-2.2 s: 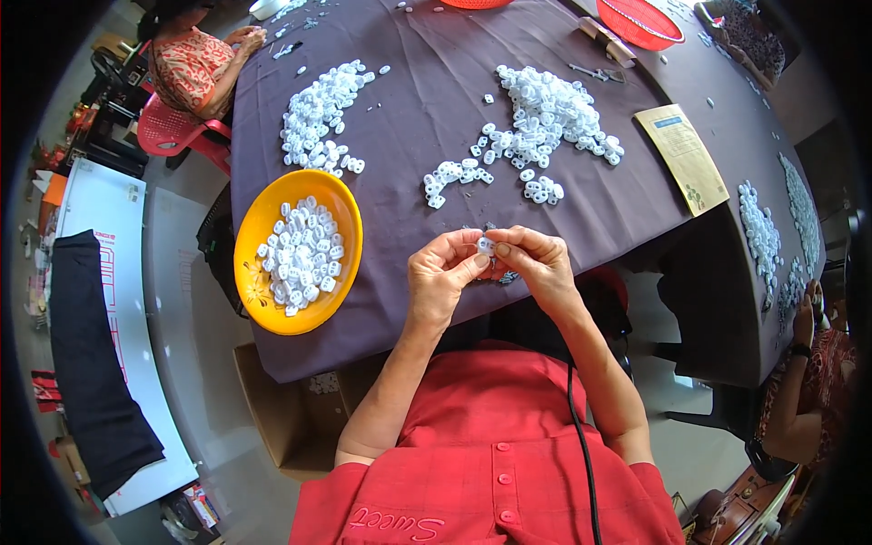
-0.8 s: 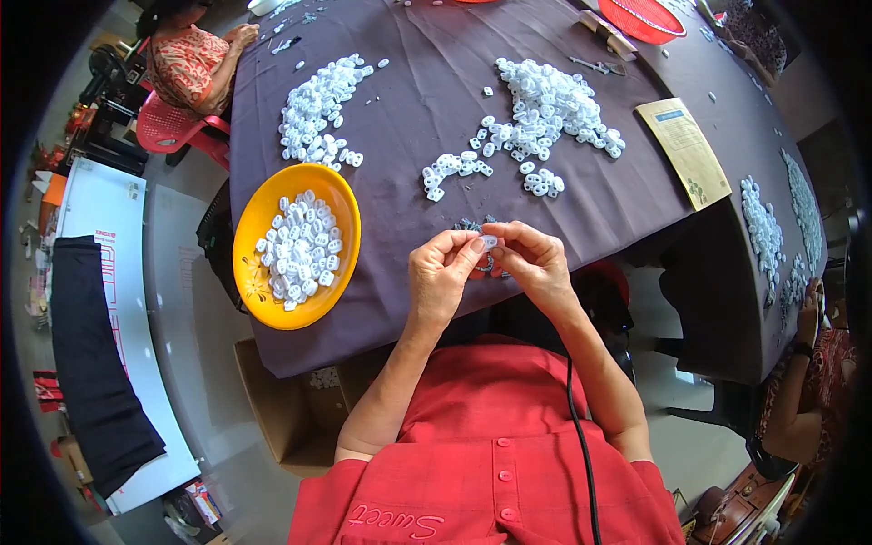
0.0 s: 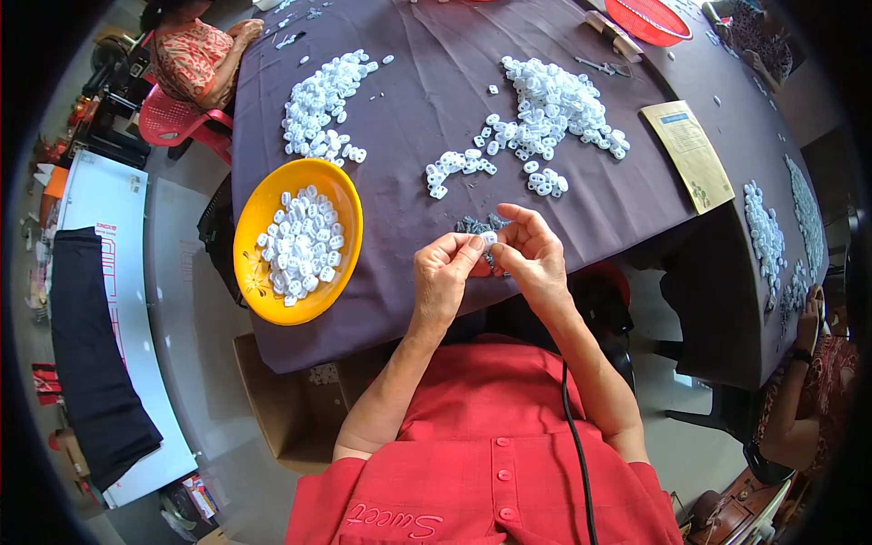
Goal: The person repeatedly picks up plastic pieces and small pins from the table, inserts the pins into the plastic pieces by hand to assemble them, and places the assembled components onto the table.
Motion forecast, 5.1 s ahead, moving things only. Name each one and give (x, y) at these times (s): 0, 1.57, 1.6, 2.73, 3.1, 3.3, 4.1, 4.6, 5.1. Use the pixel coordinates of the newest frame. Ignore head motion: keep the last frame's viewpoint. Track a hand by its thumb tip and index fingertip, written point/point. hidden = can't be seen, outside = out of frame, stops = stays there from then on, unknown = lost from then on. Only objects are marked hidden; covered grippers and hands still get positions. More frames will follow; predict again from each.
white oval plastic piece: (488, 238) (474, 236) (472, 235) (453, 230) (464, 235) (460, 238) hidden hidden hidden
left hand: (477, 236)/(486, 241) (460, 233)/(469, 243) (458, 232)/(467, 242) (439, 224)/(446, 232) (450, 230)/(457, 239) (450, 231)/(457, 239) (238, 405)/(321, 172) (449, 409)/(438, 377) (483, 523)/(485, 486)
right hand: (495, 246)/(498, 210) (482, 248)/(479, 223) (485, 246)/(482, 221) (469, 248)/(466, 214) (462, 248)/(458, 224) (461, 251)/(456, 223) (523, 211)/(519, 198) (533, 222)/(526, 209) (531, 222)/(526, 211)

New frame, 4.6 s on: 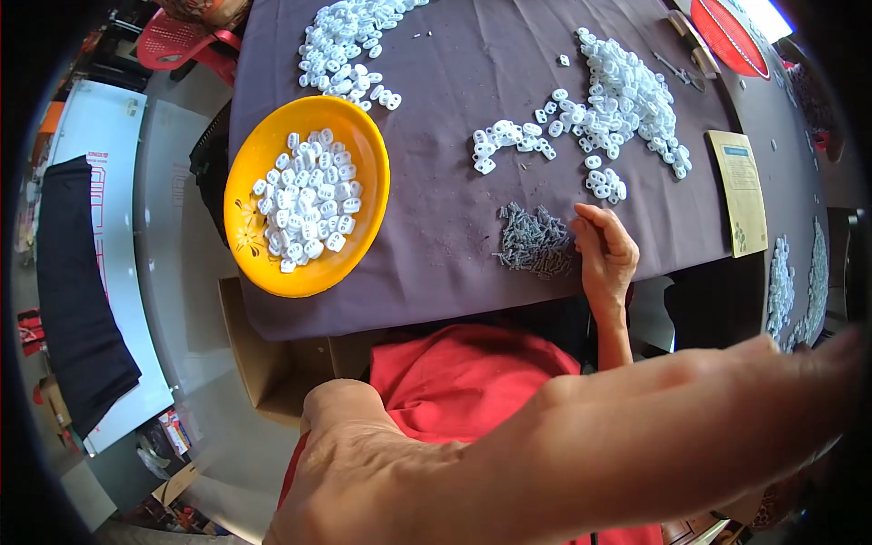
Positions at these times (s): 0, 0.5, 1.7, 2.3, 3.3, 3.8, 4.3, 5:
white oval plastic piece: hidden hidden hidden hidden hidden hidden (484, 178) (521, 208)
left hand: (484, 452)/(468, 405) outside/(517, 540) unknown

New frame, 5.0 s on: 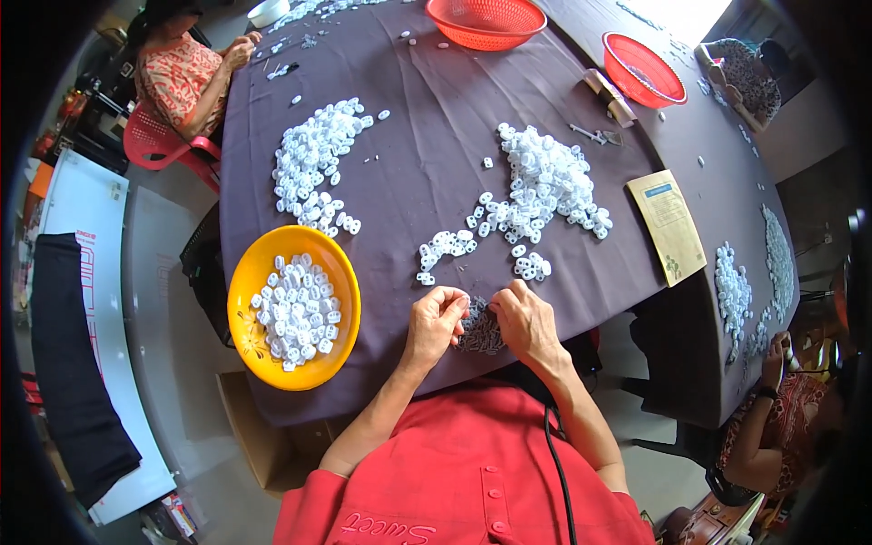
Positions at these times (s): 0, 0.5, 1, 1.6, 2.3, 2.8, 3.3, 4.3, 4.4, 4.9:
white oval plastic piece: (465, 300) (467, 299) (468, 299) (469, 300) (473, 300) (475, 300) (475, 298) (480, 298) stops
right hand: (497, 306)/(500, 303) (496, 304)/(502, 300) (504, 298)/(494, 291) (491, 299)/(487, 286) (489, 305)/(485, 285) (490, 305)/(484, 288) (488, 304)/(482, 291) (503, 298)/(503, 282) (523, 286)/(524, 274) (526, 278)/(526, 267)

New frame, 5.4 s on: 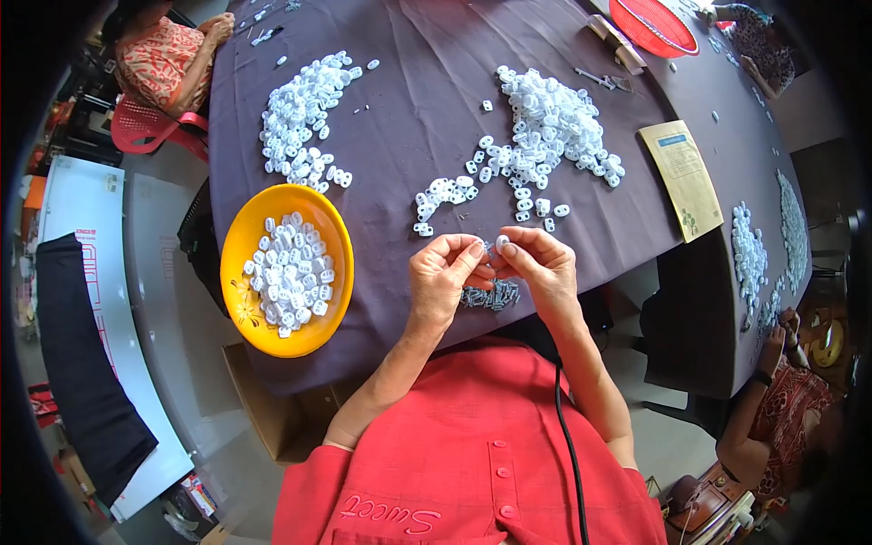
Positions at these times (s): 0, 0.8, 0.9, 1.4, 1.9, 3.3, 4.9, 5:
left hand: (478, 243)/(480, 242) (476, 243)/(480, 242) (477, 243)/(480, 243) (480, 244)/(483, 244) (478, 246)/(481, 246) (493, 234)/(500, 235) (487, 238)/(497, 247) (488, 239)/(496, 248)
right hand: (508, 246)/(503, 233) (501, 247)/(498, 235) (502, 247)/(498, 235) (504, 246)/(500, 235) (503, 248)/(499, 237) (506, 235)/(503, 222) (492, 259)/(495, 236) (492, 259)/(495, 236)

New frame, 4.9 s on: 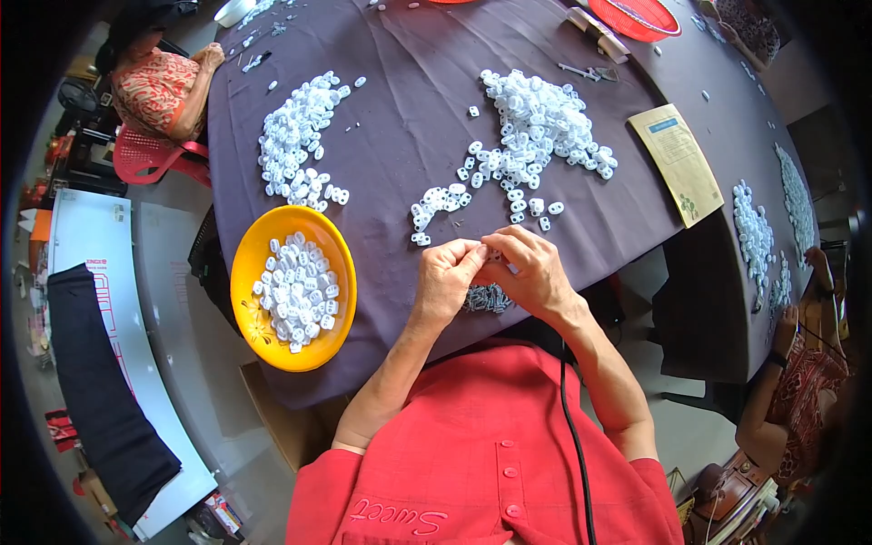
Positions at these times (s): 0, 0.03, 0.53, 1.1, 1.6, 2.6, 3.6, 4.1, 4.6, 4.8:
white oval plastic piece: (492, 253) (492, 254) (484, 250) (469, 254) (466, 255) (460, 252) (457, 246) (456, 244) (468, 241) (460, 246)
white oval plastic cover piece: (495, 253) (494, 254) (485, 250) (471, 254) (467, 255) (460, 252) (457, 246) (456, 244) (468, 241) (460, 246)
left hand: (482, 243)/(493, 250) (483, 243)/(493, 251) (473, 242)/(482, 247) (459, 245)/(469, 252) (457, 244)/(467, 253) (449, 245)/(460, 251) (449, 250)/(456, 257) (444, 238)/(456, 242) (455, 234)/(466, 240) (445, 240)/(455, 244)
right hand: (489, 262)/(489, 240) (489, 262)/(489, 240) (476, 260)/(480, 235) (462, 267)/(466, 239) (460, 266)/(462, 239) (456, 264)/(455, 239) (456, 262)/(454, 247) (458, 254)/(455, 228) (468, 252)/(466, 228) (459, 257)/(457, 234)

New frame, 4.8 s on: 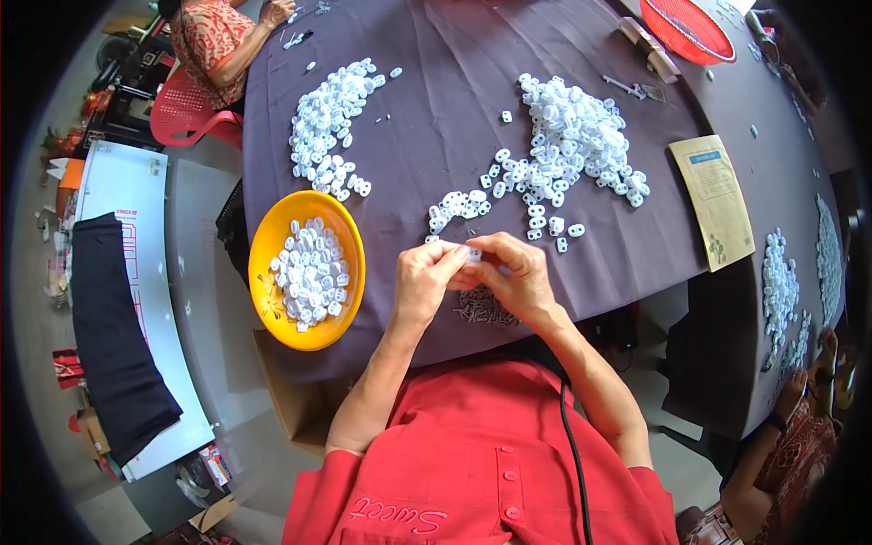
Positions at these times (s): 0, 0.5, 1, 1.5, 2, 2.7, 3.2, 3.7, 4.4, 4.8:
white oval plastic piece: (473, 255) (314, 257) hidden hidden hidden hidden hidden hidden hidden hidden
white oval plastic cover piece: (473, 255) (314, 257) hidden hidden hidden hidden hidden hidden hidden hidden
white oval plastic piece: (561, 245) (561, 245) (525, 255) (489, 265) (474, 255) hidden hidden hidden hidden (490, 264)
left hand: (458, 247)/(468, 252) (313, 257)/(323, 266) (462, 267)/(460, 277) (490, 271)/(496, 265) (472, 260)/(478, 263) (477, 257)/(473, 253) (467, 250)/(463, 251) (472, 257)/(477, 250) (490, 265)/(490, 265) (486, 257)/(494, 257)
right hand: (470, 266)/(471, 243) (547, 268)/(547, 261) (529, 235)/(542, 226) (495, 259)/(495, 269) (517, 259)/(515, 257) (515, 275)/(519, 272) (516, 271)/(520, 265) (518, 273)/(522, 268) (500, 273)/(502, 267) (500, 266)/(502, 266)

